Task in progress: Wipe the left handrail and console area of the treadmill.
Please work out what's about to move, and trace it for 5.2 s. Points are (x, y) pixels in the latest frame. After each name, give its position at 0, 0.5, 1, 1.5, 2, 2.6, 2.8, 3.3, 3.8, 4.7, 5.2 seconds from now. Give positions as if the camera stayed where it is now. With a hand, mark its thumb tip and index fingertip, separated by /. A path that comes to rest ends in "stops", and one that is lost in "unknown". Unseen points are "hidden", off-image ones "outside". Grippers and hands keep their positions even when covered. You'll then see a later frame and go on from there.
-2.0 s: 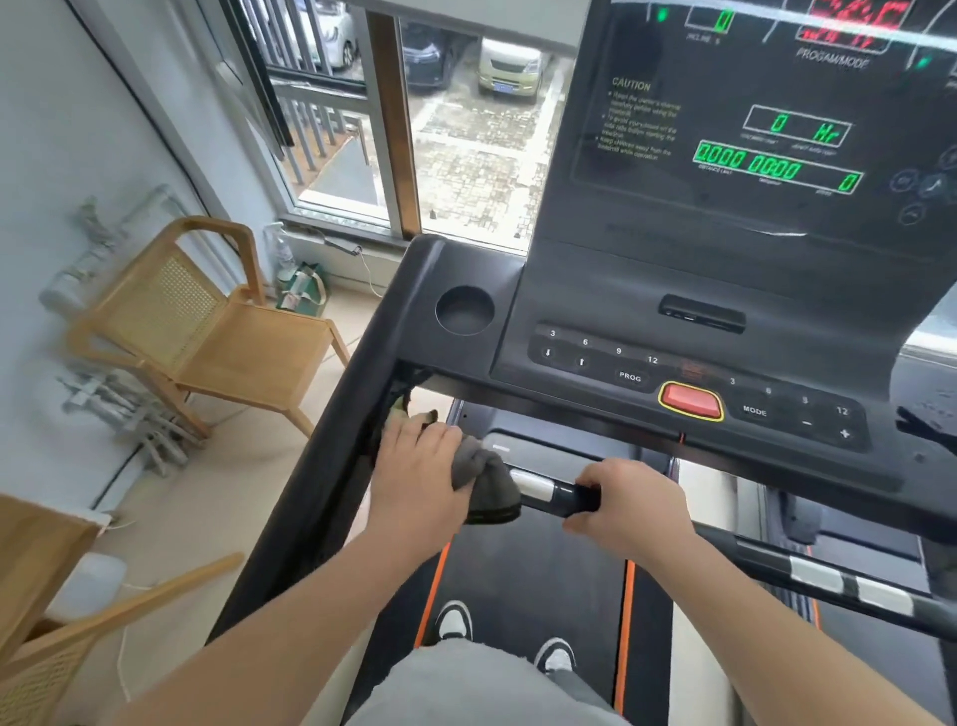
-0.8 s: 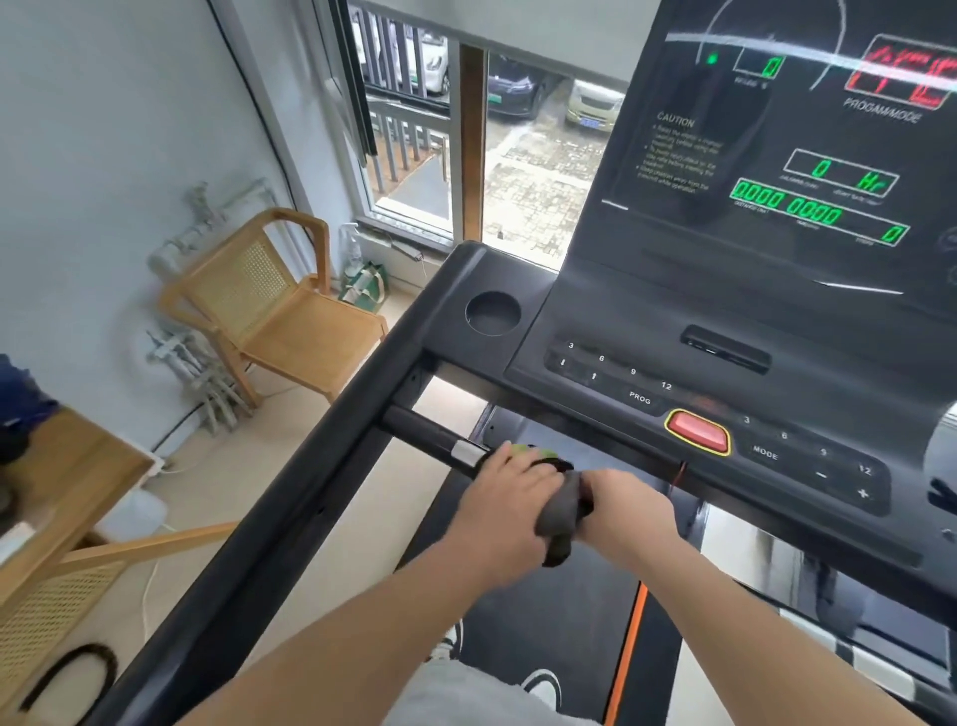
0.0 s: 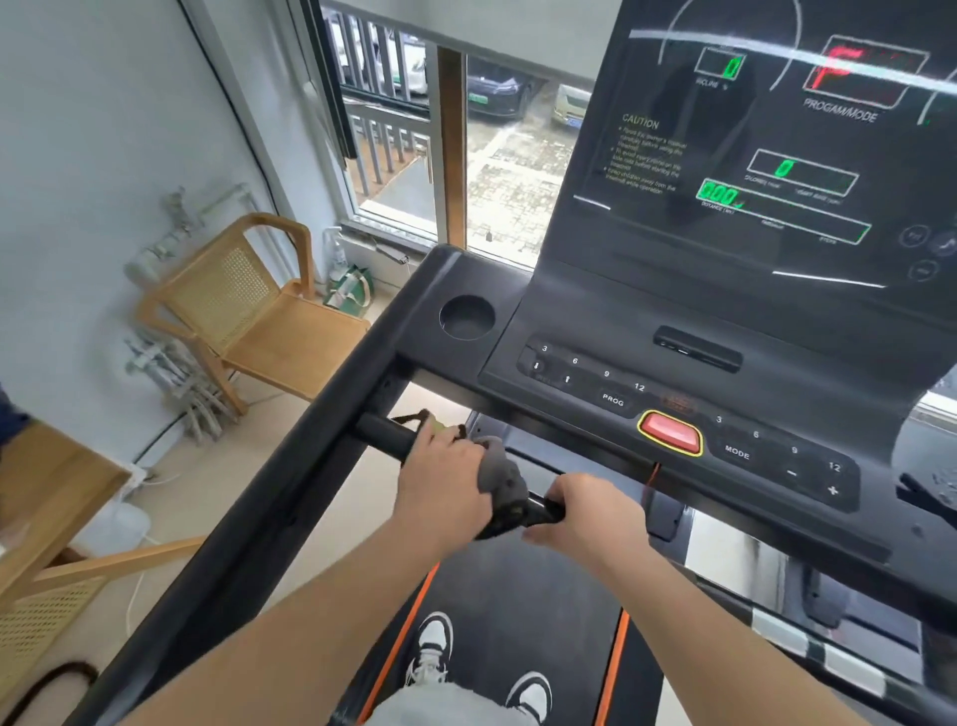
gray and green cleaning cloth: (490, 479) (455, 459) (440, 459) (422, 453) (444, 465) (523, 512) (499, 498) (525, 516) (540, 515) (530, 505) (526, 500)
left hand: (479, 487)/(479, 467) (458, 484)/(461, 443) (439, 489)/(447, 437) (400, 481)/(412, 422) (429, 467)/(439, 439) (492, 533)/(513, 496) (468, 493)/(494, 472) (497, 508)/(510, 489) (522, 530)/(531, 498) (523, 547)/(533, 502) (516, 536)/(535, 495)
right hand: (537, 525)/(555, 516) (529, 528)/(551, 516) (541, 519)/(550, 507) (541, 525)/(544, 502) (523, 539)/(551, 506) (566, 555)/(585, 503) (638, 599)/(669, 537) (688, 612)/(704, 595) stops

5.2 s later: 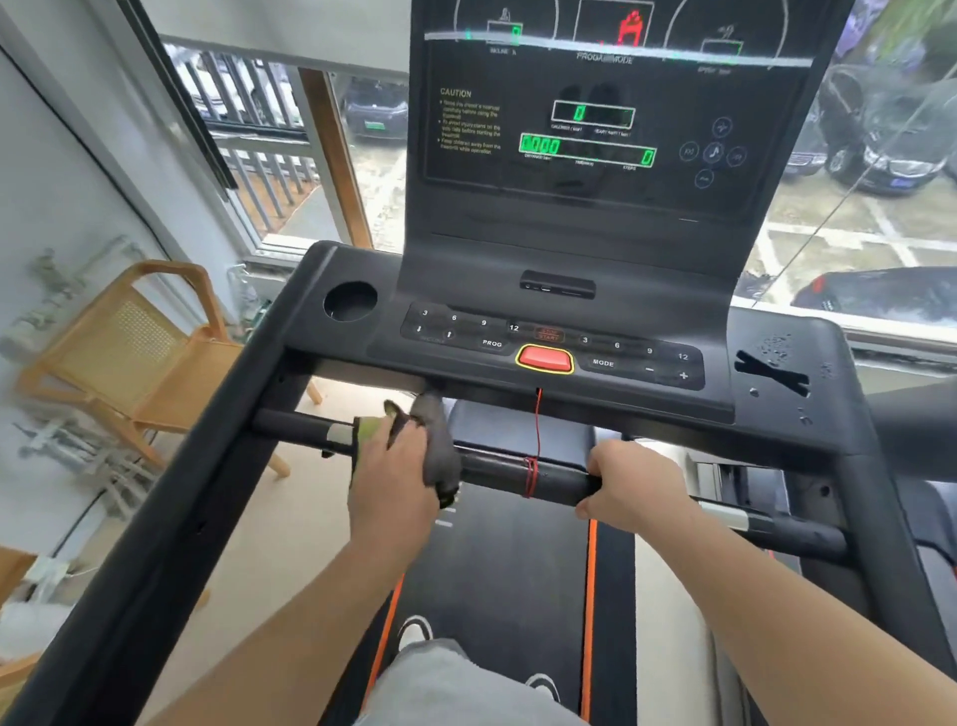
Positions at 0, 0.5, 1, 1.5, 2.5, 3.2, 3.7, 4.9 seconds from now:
gray and green cleaning cloth: (423, 446) (435, 454) (494, 481) (528, 470) (606, 496) (607, 506) (596, 491) (621, 509)
left hand: (420, 481)/(431, 439) (421, 465)/(434, 452) (494, 437)/(483, 441) (521, 486)/(513, 457) (597, 482)/(593, 471) (587, 466)/(578, 463) (588, 526)/(596, 483) (611, 470)/(600, 464)
right hand: (581, 504)/(594, 484) (580, 508)/(593, 486) (580, 501)/(590, 484) (642, 516)/(647, 488) (646, 507)/(666, 496) (647, 507)/(667, 497) (649, 509)/(669, 497) (660, 507)/(659, 492)

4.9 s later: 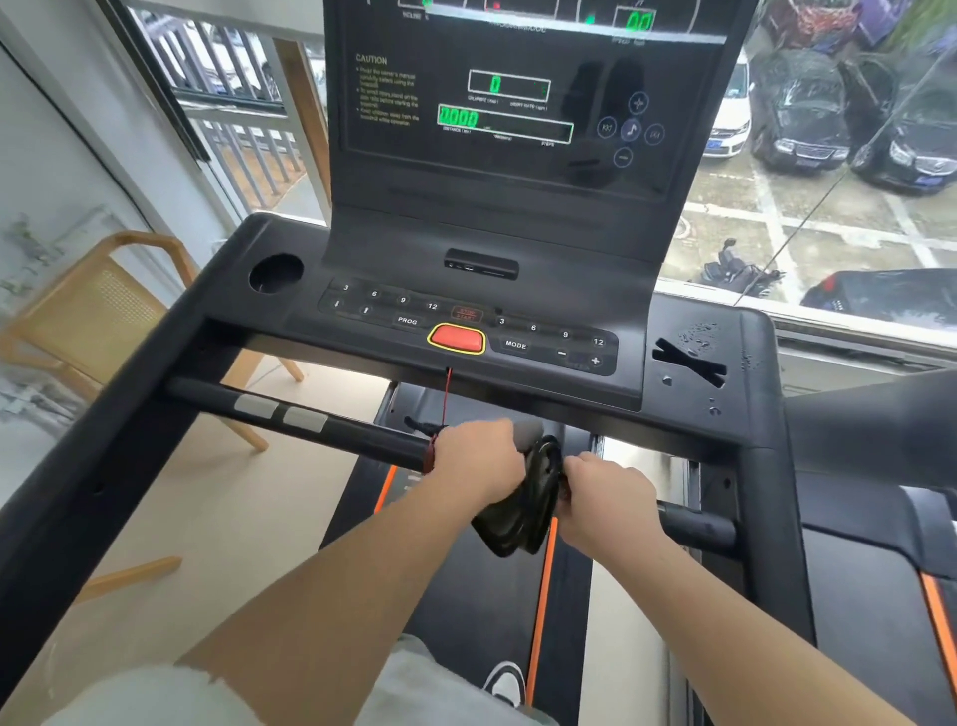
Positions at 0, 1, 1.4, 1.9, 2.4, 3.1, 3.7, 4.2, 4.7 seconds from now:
gray and green cleaning cloth: (520, 491) (348, 404) (416, 417) (400, 433) (377, 452) (362, 419) (540, 468) (611, 482) (573, 506)
left hand: (513, 452)/(507, 446) (346, 451)/(359, 410) (406, 411)/(403, 415) (379, 470)/(401, 442) (363, 531)/(372, 499) (390, 433)/(393, 419) (539, 489)/(538, 476) (609, 533)/(611, 494) (534, 582)/(564, 521)
right hand: (554, 490)/(557, 476) (473, 477)/(499, 465) (481, 473)/(503, 460) (484, 479)/(501, 459) (484, 484)/(494, 463) (488, 475)/(506, 466) (636, 538)/(644, 505) (664, 528)/(663, 511) (660, 522)/(653, 495)

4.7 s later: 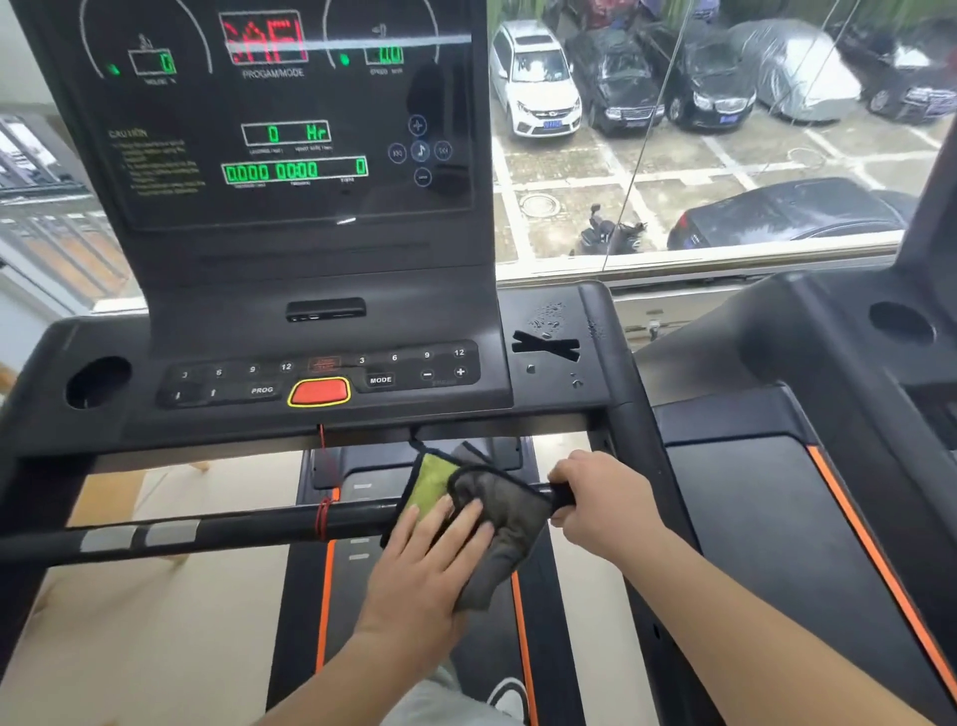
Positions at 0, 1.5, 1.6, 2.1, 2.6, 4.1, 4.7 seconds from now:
gray and green cleaning cloth: (478, 516) (555, 484) (561, 476) (567, 469) (567, 471) (492, 574) (519, 562)
left hand: (460, 606)/(475, 534) (552, 590)/(567, 505) (564, 567)/(577, 494) (566, 550)/(578, 485) (567, 547)/(582, 483) (472, 543)/(482, 547) (489, 523)/(503, 523)
right hand: (557, 502)/(547, 478) (629, 521)/(672, 502) (627, 519)/(672, 502) (623, 517)/(673, 496) (622, 515)/(672, 495) (580, 514)/(575, 468) (588, 499)/(578, 498)

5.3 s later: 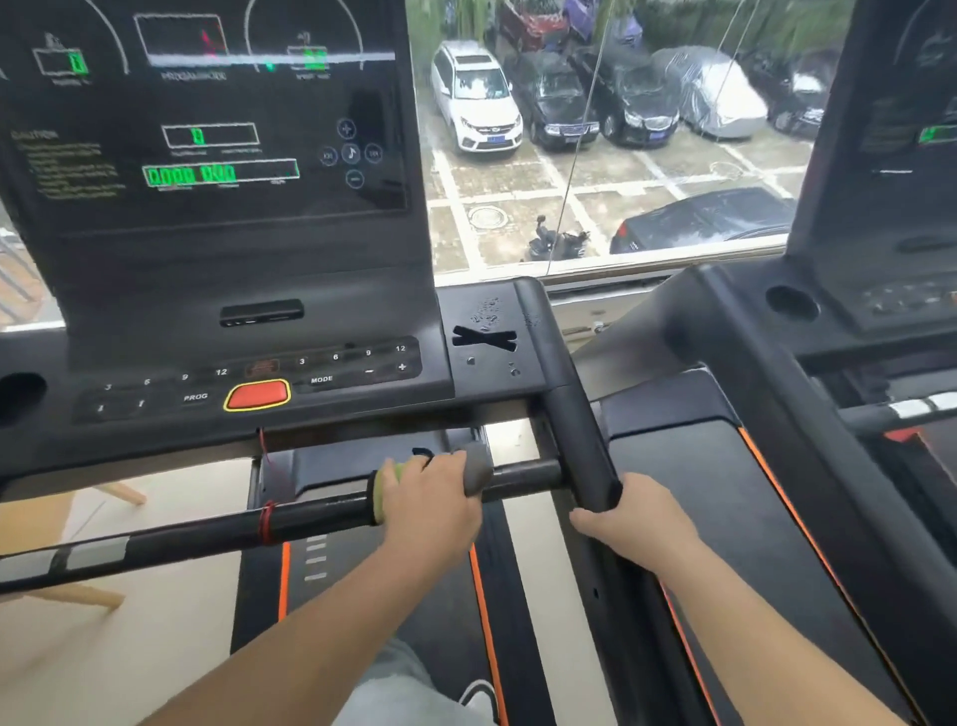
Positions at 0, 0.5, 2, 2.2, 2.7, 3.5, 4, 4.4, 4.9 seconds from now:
gray and green cleaning cloth: (446, 473) (504, 465) (531, 608) (528, 546) (517, 509) (478, 387) (497, 330) (506, 346) (505, 349)
left hand: (467, 486)/(468, 476) (514, 534)/(525, 483) (503, 579)/(524, 565) (490, 518)/(500, 522) (491, 461)/(493, 467) (458, 340)/(468, 346) (508, 370)/(521, 315) (511, 385)/(524, 339) (499, 392)/(522, 351)
right hand: (571, 515)/(606, 511) (577, 508)/(613, 502) (573, 510)/(603, 511) (575, 510)/(606, 511) (560, 497)/(597, 505) (554, 366)/(583, 355) (528, 359)/(552, 368) (540, 366)/(560, 361) (536, 361)/(554, 363)

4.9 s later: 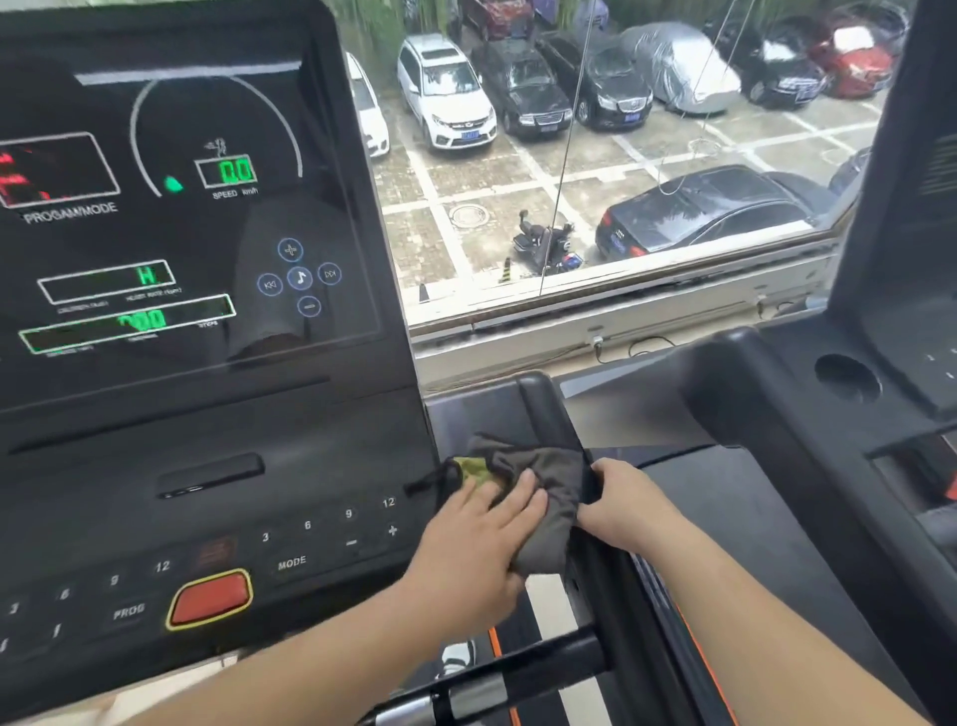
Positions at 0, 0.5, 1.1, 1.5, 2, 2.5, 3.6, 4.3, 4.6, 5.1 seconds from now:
gray and green cleaning cloth: (520, 495) (523, 520) (505, 470) (530, 515) (511, 455) (507, 413) (494, 412) (486, 395) (504, 467) (503, 417)
left hand: (519, 565)/(540, 490) (503, 615)/(511, 549) (503, 528)/(514, 457) (483, 600)/(517, 527) (492, 499)/(517, 445) (506, 453)/(519, 401) (505, 460)/(507, 398) (540, 423)/(533, 368) (521, 539)/(558, 473) (529, 466)/(551, 408)
right hand: (560, 506)/(580, 496) (560, 503)/(570, 482) (558, 556)/(588, 508) stops

